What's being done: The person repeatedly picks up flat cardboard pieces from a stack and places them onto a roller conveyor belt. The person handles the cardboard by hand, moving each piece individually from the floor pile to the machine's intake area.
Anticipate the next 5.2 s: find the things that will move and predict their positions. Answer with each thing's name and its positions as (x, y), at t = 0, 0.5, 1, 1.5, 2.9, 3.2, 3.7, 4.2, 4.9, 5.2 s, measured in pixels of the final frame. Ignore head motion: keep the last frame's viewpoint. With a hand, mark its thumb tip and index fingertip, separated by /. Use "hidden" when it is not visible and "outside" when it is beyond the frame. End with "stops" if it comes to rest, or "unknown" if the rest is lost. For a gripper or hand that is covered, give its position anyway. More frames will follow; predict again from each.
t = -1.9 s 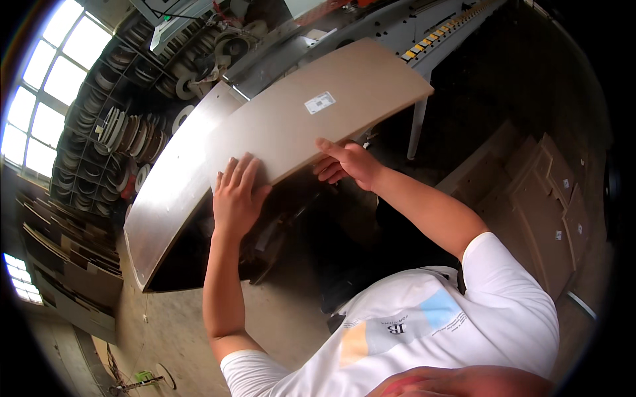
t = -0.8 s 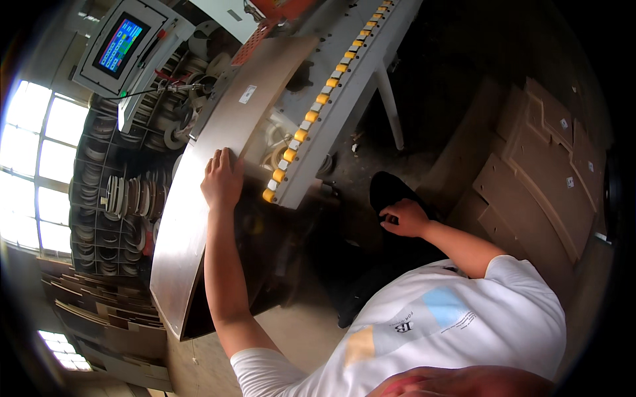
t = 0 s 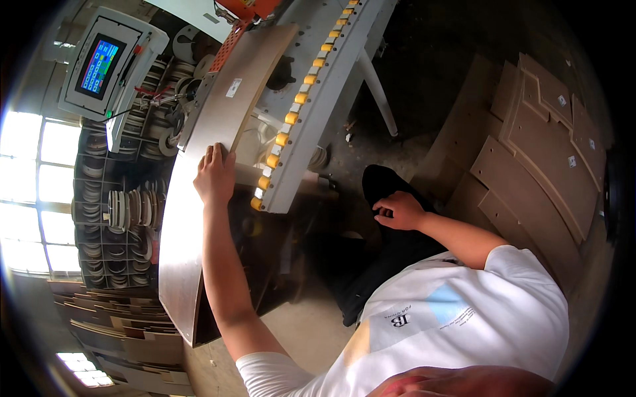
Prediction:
long wide brown board with label: (229, 103) (255, 69) (302, 31) (302, 31) hidden hidden hidden hidden hidden hidden
long narrow grooved brown board: (527, 198) (527, 198) (527, 198) (537, 208) (415, 160) (336, 234) (250, 262) (209, 210) (201, 144) (206, 130)
left hand: (231, 154)/(216, 143) (248, 107)/(238, 105) (320, 123)/(312, 98) (380, 217)/(381, 201) (466, 248)/(470, 212) (431, 237)/(428, 219) (255, 243)/(263, 223) (236, 227)/(224, 212) (211, 159)/(206, 155) (212, 146)/(206, 142)
right hand: (380, 218)/(380, 211) (378, 218)/(377, 209) (466, 204)/(477, 179) (530, 240)/(542, 203) (506, 153)/(516, 161) (423, 177)/(435, 156) (469, 156)/(466, 134) (395, 99)/(375, 102) (381, 210)/(381, 200) (379, 211)/(379, 202)

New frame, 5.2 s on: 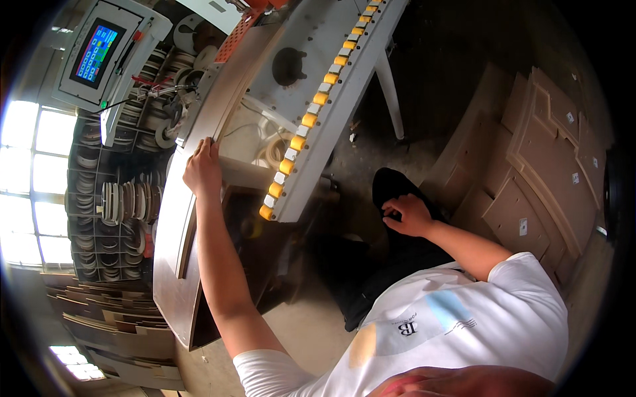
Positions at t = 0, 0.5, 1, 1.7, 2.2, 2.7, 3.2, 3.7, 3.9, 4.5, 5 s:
long narrow grooved brown board: (211, 129) (233, 103) (336, 50) (336, 50) hidden hidden hidden hidden hidden hidden hidden
small brown board with drilled holes: (517, 224) (517, 224) (517, 224) (511, 229) (479, 231) (479, 221) (454, 149) (348, 178) (301, 151) (266, 127) (257, 103)
left hand: (214, 144)/(208, 139) (238, 92)/(233, 90) (308, 85)/(296, 64) (324, 111)/(314, 79) (326, 111)/(316, 78) (331, 113)/(318, 81) (385, 170)/(415, 154) (318, 188)/(339, 169) (273, 165)/(286, 141) (254, 171)/(260, 137) (242, 142)/(250, 106)
right hand: (388, 220)/(389, 210) (389, 219)/(389, 209) (416, 215)/(417, 199) (512, 249)/(535, 226) (488, 255)/(503, 251) (498, 250)/(501, 246) (495, 192)/(486, 183) (430, 156)/(408, 170) (422, 176)/(408, 192) (403, 234)/(407, 230) (401, 232)/(405, 228)

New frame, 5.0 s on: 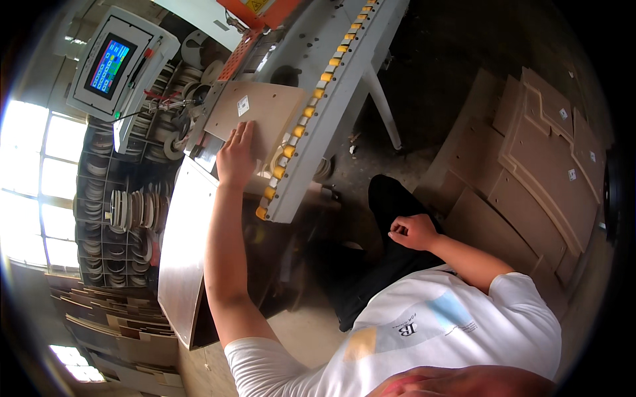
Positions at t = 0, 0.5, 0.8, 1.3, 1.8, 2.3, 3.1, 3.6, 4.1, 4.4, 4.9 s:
small brown board with drilled holes: (254, 117) (267, 93) (280, 70) (309, 40) (350, 13) (350, 13) hidden hidden hidden hidden hidden
medium brown board with label: (545, 296) (545, 296) (545, 296) (545, 296) (545, 296) (543, 301) (492, 224) (459, 201) (460, 199) (462, 186) (396, 180)
left hand: (243, 153)/(250, 121) (255, 124)/(262, 98) (269, 101)/(274, 77) (283, 65)/(290, 45) (326, 104)/(328, 75) (318, 115)/(326, 86) (323, 118)/(328, 90) (329, 118)/(330, 89) (330, 120)/(332, 91) (349, 145)/(361, 111) (341, 186)/(353, 180)
right hand: (392, 235)/(397, 232) (390, 234)/(395, 231) (392, 232)/(396, 230) (393, 231)/(395, 228) (459, 210)/(465, 197) (519, 302)/(543, 282) (486, 230)/(508, 214) (496, 237)/(505, 230) (488, 239)/(484, 233) (500, 227)/(493, 220) (498, 203)/(477, 196)

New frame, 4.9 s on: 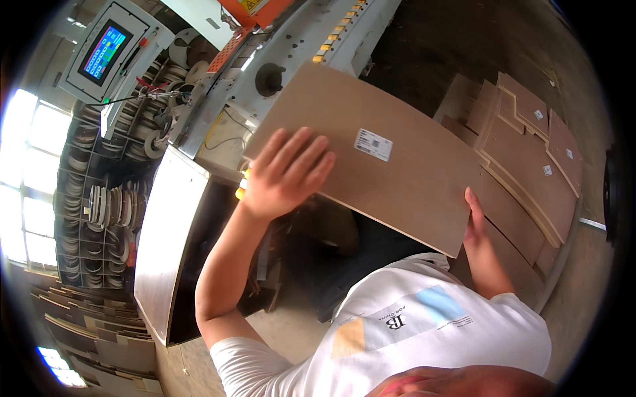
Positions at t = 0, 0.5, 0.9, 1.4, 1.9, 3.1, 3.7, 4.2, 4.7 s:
medium brown board with label: (368, 154) (242, 109) (229, 105) (237, 82) (271, 47) (322, 7) hidden hidden hidden
short narrow grooved brown board: (512, 218) (512, 218) (512, 218) (512, 218) (512, 218) (505, 205) (512, 208) (520, 196) (539, 155)
left hand: (317, 162)/(328, 154) (206, 170)/(206, 146) (219, 150)/(211, 131) (228, 120)/(220, 114) (258, 83)/(249, 64) (295, 113)/(288, 91) (293, 112)/(286, 91) (294, 114)/(288, 91) (297, 118)/(293, 92)
right hand: (471, 188)/(450, 184) (415, 207)/(393, 211) (389, 233)/(377, 234) (385, 224)/(377, 225) (399, 216)/(395, 210) (495, 210)/(500, 194) (505, 201)/(512, 199) (515, 195)/(521, 189) (533, 175)/(534, 172)

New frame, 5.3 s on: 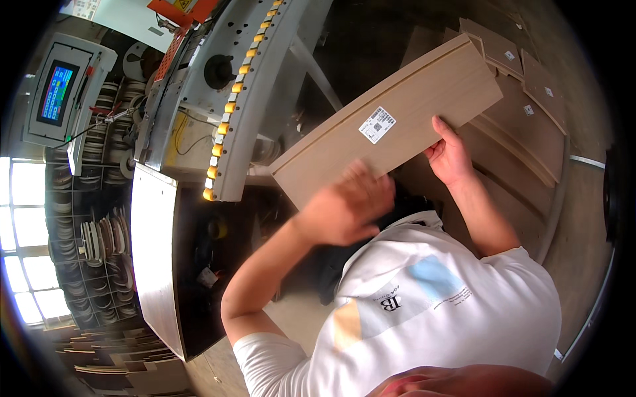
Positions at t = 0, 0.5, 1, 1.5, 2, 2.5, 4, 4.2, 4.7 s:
short narrow grooved brown board: (393, 121) (376, 123) (262, 101) (171, 119) (168, 100) (175, 72) hidden hidden hidden
large wide brown panel: (502, 213) (502, 213) (502, 213) (502, 213) (502, 213) (502, 213) (502, 213) (443, 170) (470, 198)
left hand: (371, 224)/(381, 188) (334, 199)/(323, 143) (244, 200)/(218, 166) (174, 172)/(159, 160) (165, 141)/(160, 144) (172, 105)/(167, 101) (304, 237)/(304, 230) (304, 239)/(305, 234) (313, 247)/(315, 244)
right hand: (438, 117)/(429, 110) (430, 116)/(418, 111) (370, 137)/(357, 132) (356, 201)/(353, 192) (355, 193)/(353, 187) (353, 192)/(349, 186) (420, 207)/(426, 220) (428, 212)/(432, 224) (445, 227)/(452, 239)

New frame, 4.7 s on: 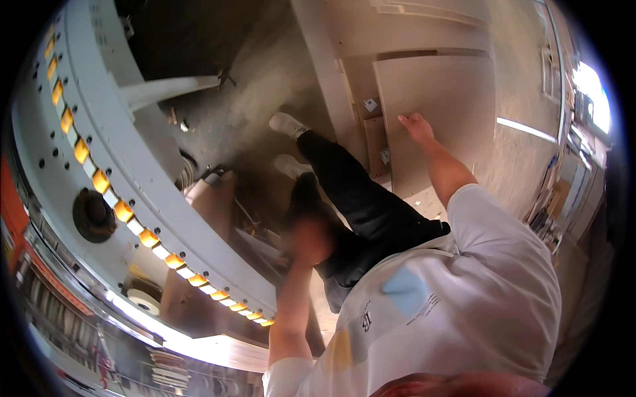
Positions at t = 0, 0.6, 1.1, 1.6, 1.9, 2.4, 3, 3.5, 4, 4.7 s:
large wide brown panel: (437, 114) (456, 118) (449, 119) (480, 130) (465, 140) (471, 182) (342, 380) (264, 334) (263, 326) (283, 377)
left hand: (325, 231)/(323, 227) (317, 246)/(317, 239) (327, 222)/(323, 216) (377, 164)/(370, 161) (342, 196)/(335, 189) (299, 281)/(295, 273) (291, 331)/(296, 321) (281, 351)/(275, 348) (143, 341)/(135, 342) (333, 325)/(331, 318)
right hand: (400, 119)/(410, 122) (407, 180)/(409, 184) (409, 187)/(391, 188) (388, 197)/(371, 198) (414, 190)/(401, 187) (428, 192)/(413, 182) (450, 185)/(422, 175) (390, 225)/(369, 210) (393, 232)/(381, 217) (370, 222)/(374, 211)

